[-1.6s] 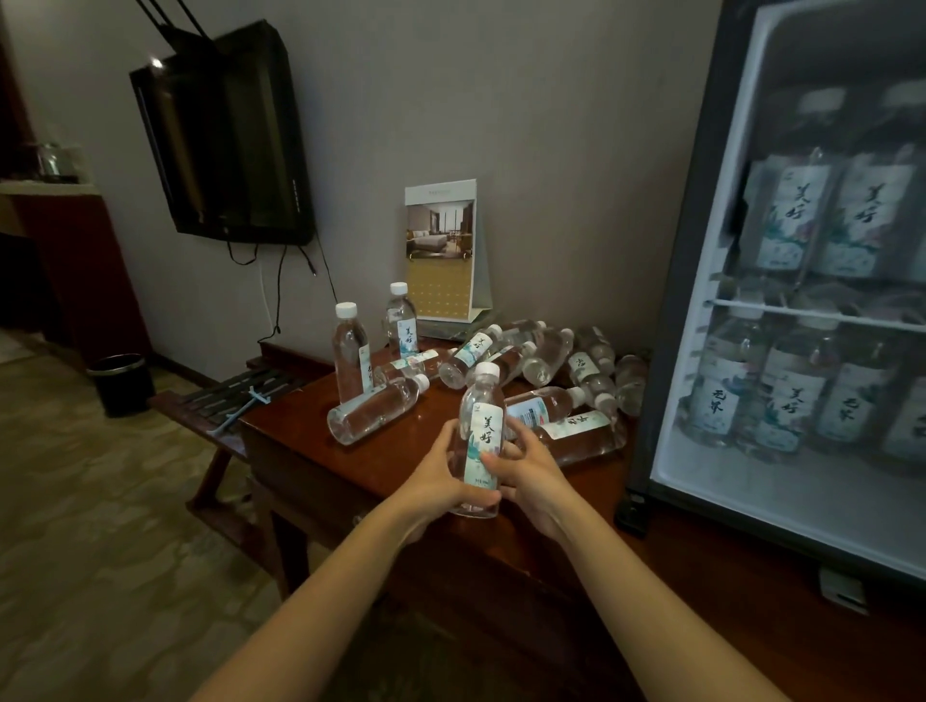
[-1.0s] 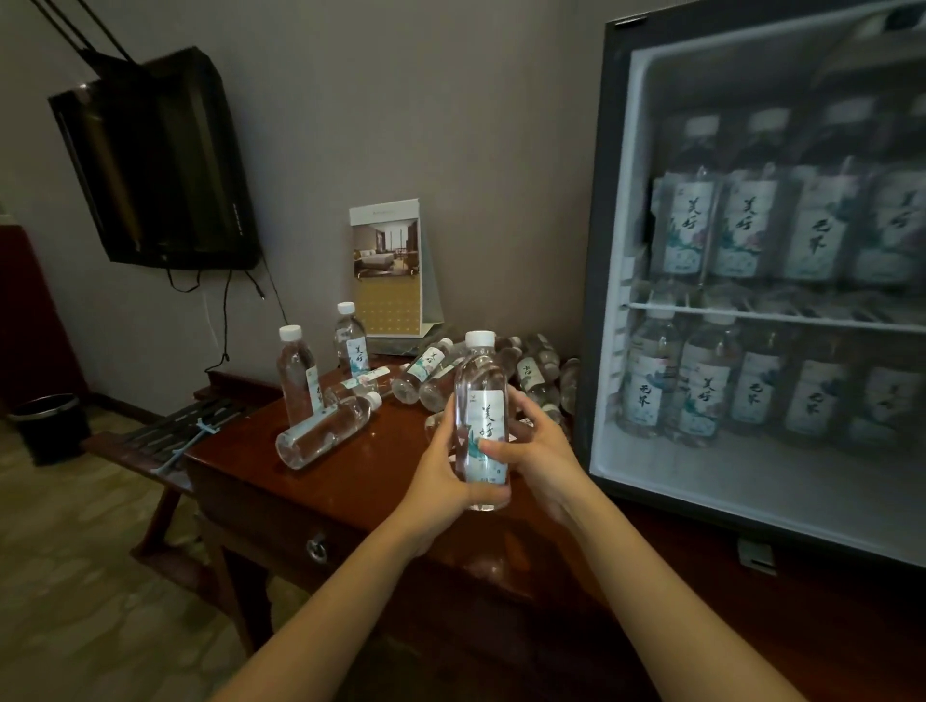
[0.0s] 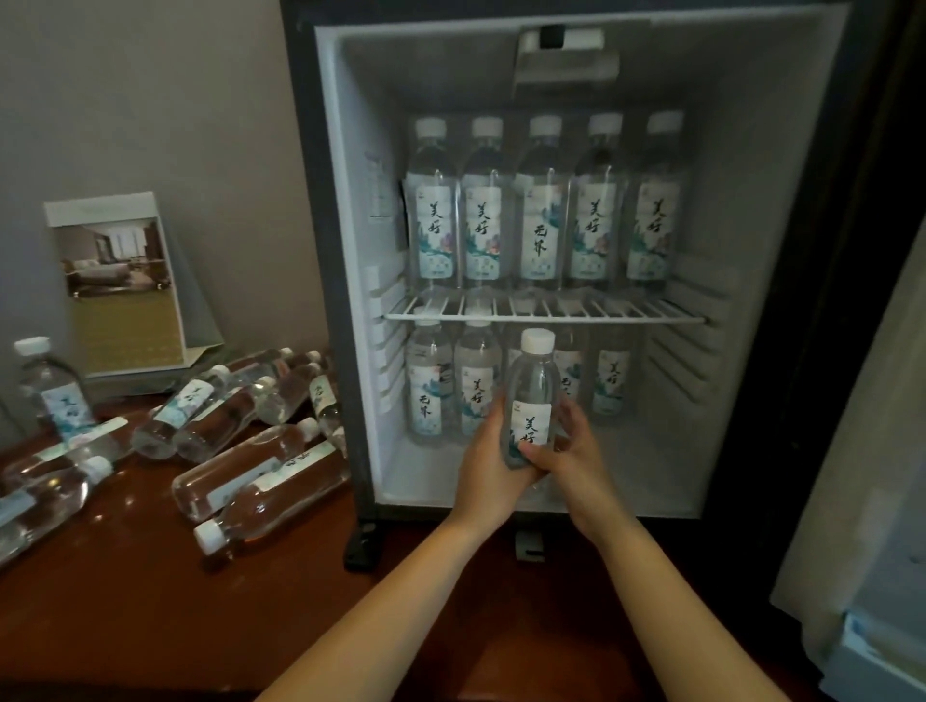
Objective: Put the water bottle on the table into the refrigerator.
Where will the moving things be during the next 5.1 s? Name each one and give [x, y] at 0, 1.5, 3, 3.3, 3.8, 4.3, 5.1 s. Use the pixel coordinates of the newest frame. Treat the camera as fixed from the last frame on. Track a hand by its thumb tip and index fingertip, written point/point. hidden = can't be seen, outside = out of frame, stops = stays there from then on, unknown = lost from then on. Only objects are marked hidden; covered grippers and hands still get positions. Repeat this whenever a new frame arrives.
clear water bottle with white cap: [531, 402] [524, 381] stops
clear water bottle with white cap: [279, 492] [279, 492] [162, 574] [175, 539] [319, 527] [531, 452] [587, 407]
left hand: [555, 460]/[525, 382] [393, 464]/[406, 461] [135, 559]/[89, 547] [186, 546]/[128, 477] [334, 513]/[329, 475] [532, 469]/[509, 410] [572, 434]/[561, 396]
right hand: [515, 444]/[544, 390] [444, 425]/[433, 429] [175, 594]/[205, 536] [196, 607]/[228, 499] [290, 590]/[325, 495] [491, 506]/[524, 433] [554, 443]/[578, 402]

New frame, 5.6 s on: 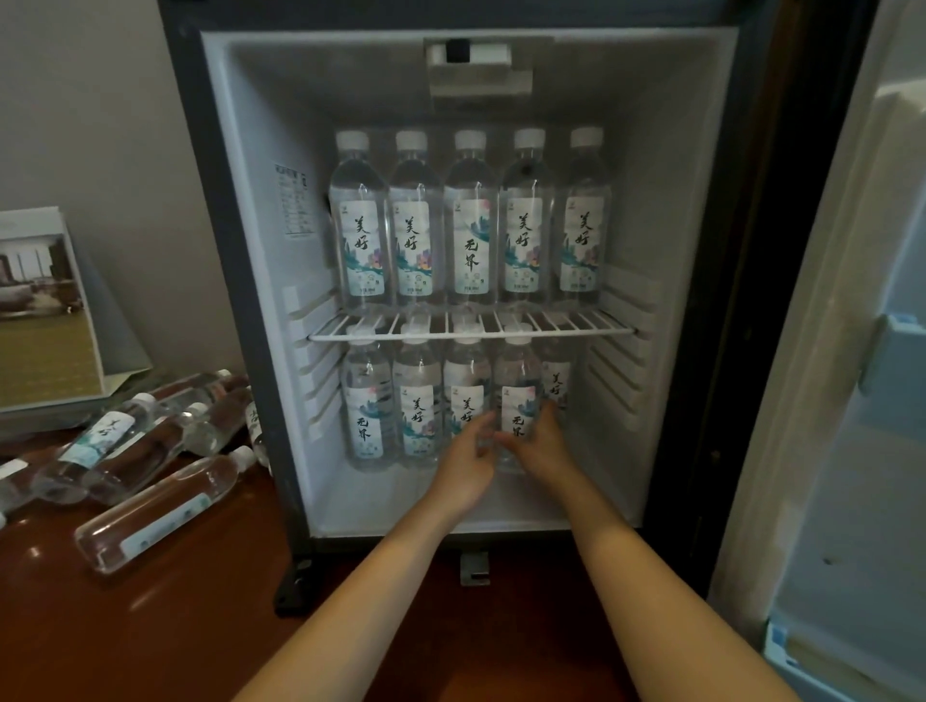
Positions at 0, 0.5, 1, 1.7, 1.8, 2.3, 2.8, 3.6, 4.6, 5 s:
clear water bottle with white cap: [162, 511] [162, 511] [162, 511] [161, 487] [150, 492] [155, 533] [144, 567] [403, 480] [573, 422] [569, 409]
left hand: [490, 449]/[492, 410] [470, 455]/[472, 417] [226, 494]/[250, 481] [167, 526]/[131, 467] [155, 528]/[116, 473] [152, 559]/[128, 524] [133, 629]/[106, 579] [418, 542]/[367, 463] [589, 476]/[544, 415] [566, 459]/[543, 401]
right hand: [493, 434]/[522, 398] [498, 436]/[542, 414] [291, 473]/[282, 491] [202, 530]/[199, 523] [204, 526]/[201, 519] [157, 540]/[160, 520] [150, 563]/[193, 489] [415, 481]/[411, 454] [593, 464]/[598, 430] [579, 462]/[573, 417]

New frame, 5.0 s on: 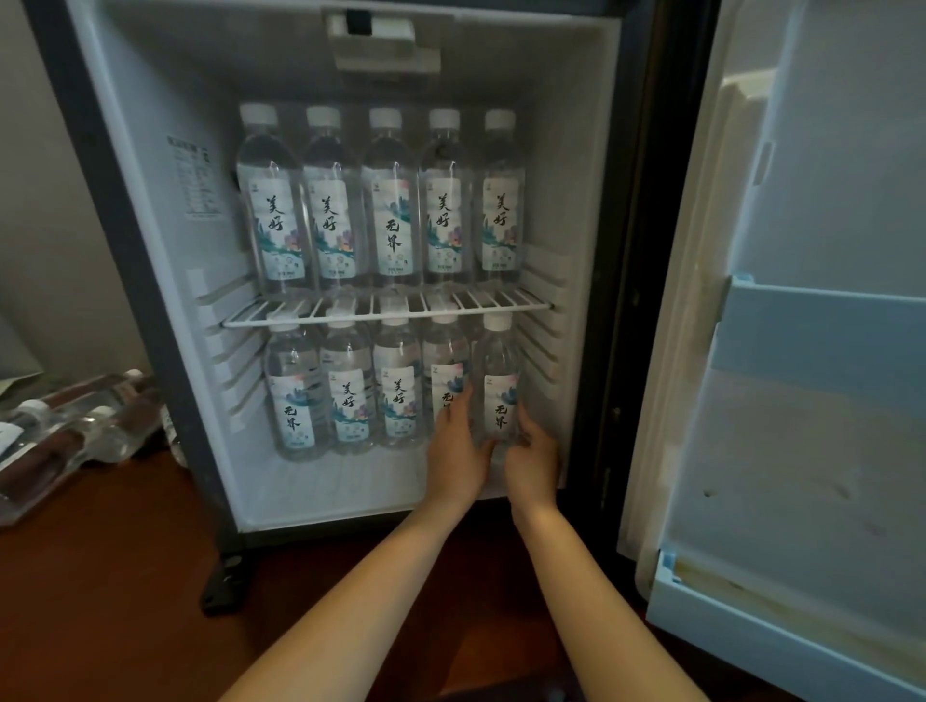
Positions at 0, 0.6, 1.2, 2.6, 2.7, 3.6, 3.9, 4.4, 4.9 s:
clear water bottle with white cap: hidden hidden hidden outside outside outside [62, 557] [215, 534] [422, 431]
left hand: [496, 431]/[472, 378] [470, 428]/[472, 370] [442, 441]/[457, 423] outside outside outside [60, 624]/[23, 561] [232, 597]/[208, 529] [453, 503]/[424, 416]
right hand: [507, 433]/[500, 391] [501, 394]/[495, 377] [475, 446]/[460, 430] outside outside outside/[17, 518] [45, 580]/[88, 495] [205, 536]/[206, 505] [395, 438]/[402, 389]

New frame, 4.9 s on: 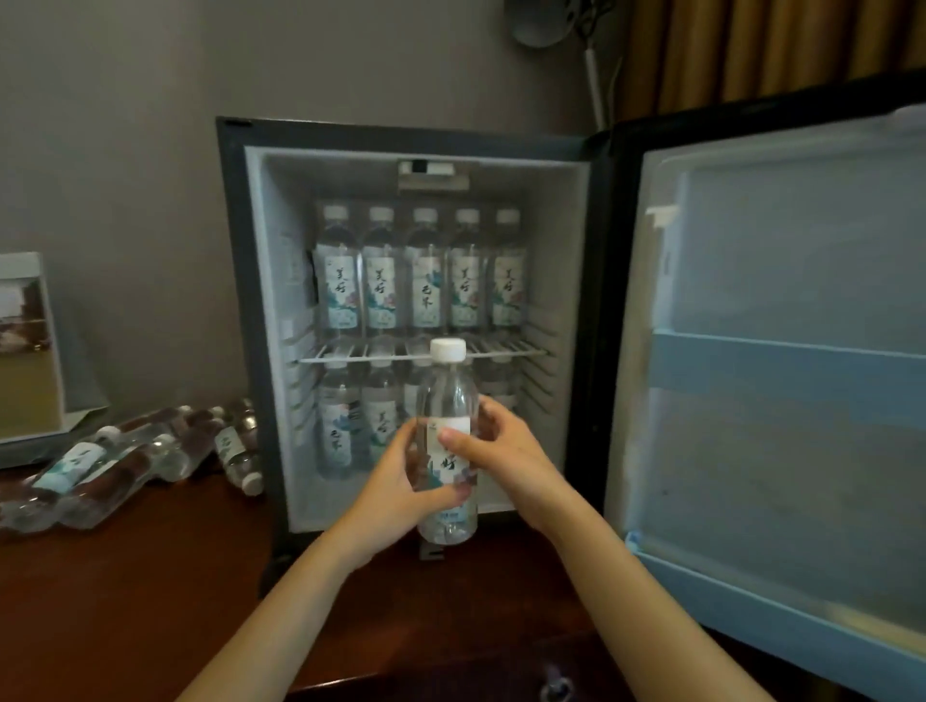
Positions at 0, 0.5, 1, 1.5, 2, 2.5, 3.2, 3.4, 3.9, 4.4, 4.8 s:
clear water bottle with white cap: [447, 441] [641, 299] [739, 206] [758, 222] [745, 252] [733, 267] stops
left hand: [473, 486]/[453, 423] [702, 364]/[685, 282] [812, 245]/[788, 169] [833, 249]/[803, 182] [806, 287]/[742, 185] [785, 306]/[739, 193] [512, 341]/[525, 312] [369, 384]/[381, 360] outside outside outside
right hand: [434, 435]/[438, 403] [658, 275]/[651, 245] [808, 144]/[777, 144] [815, 172]/[784, 167] [790, 209]/[775, 183] [776, 217]/[772, 200] [582, 254]/[576, 262] [407, 322]/[409, 336] [91, 499]/[99, 506] outside outside

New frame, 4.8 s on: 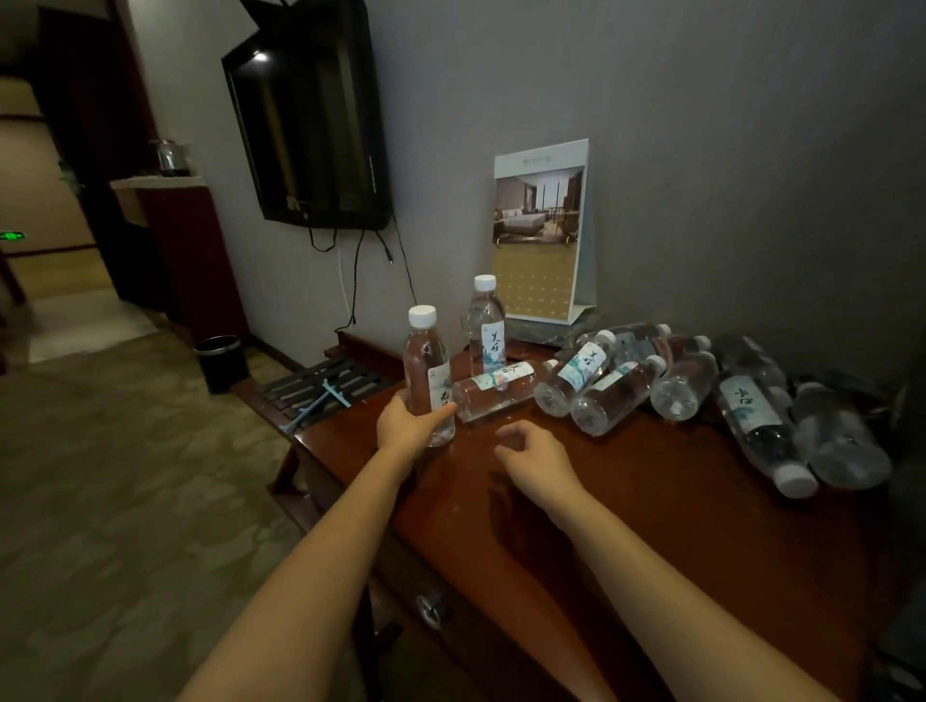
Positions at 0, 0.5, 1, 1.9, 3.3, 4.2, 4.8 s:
clear water bottle with white cap: [428, 378] [476, 402] [829, 376] hidden hidden hidden hidden
left hand: [453, 406]/[422, 392] [491, 438]/[481, 403] [735, 363]/[762, 393] unknown
right hand: [496, 444]/[493, 430] [471, 483]/[489, 412] [719, 492]/[771, 381] unknown

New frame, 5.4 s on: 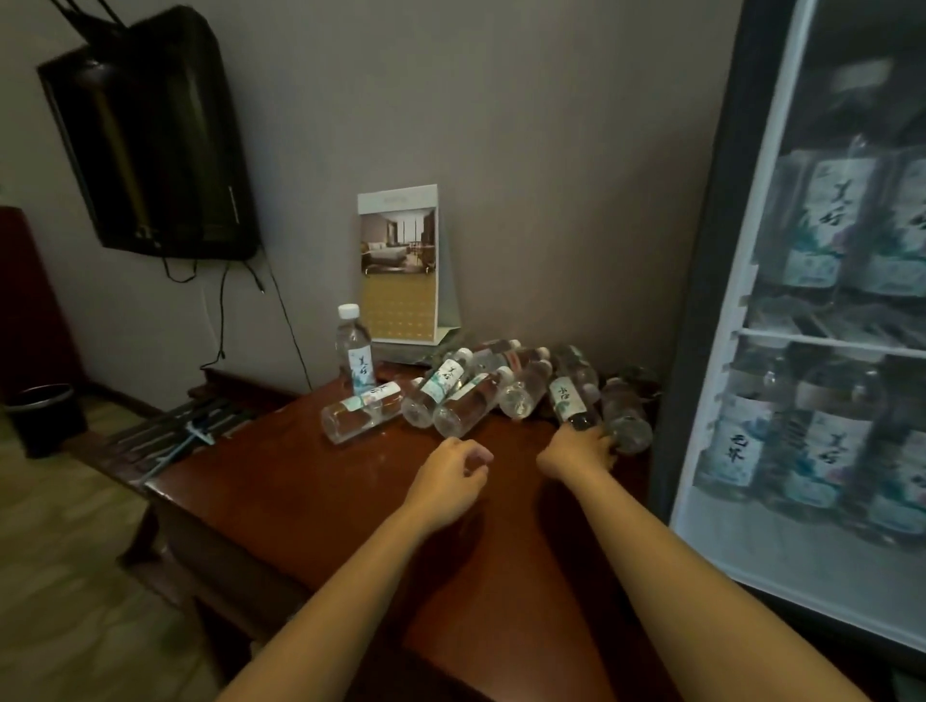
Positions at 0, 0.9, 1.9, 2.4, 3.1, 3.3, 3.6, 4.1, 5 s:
clear water bottle with white cap: [573, 405] [545, 455] outside hidden hidden hidden hidden hidden hidden
left hand: [487, 464]/[494, 459] [557, 501]/[543, 433] unknown
right hand: [548, 458]/[577, 427] [569, 435]/[551, 441] outside unknown

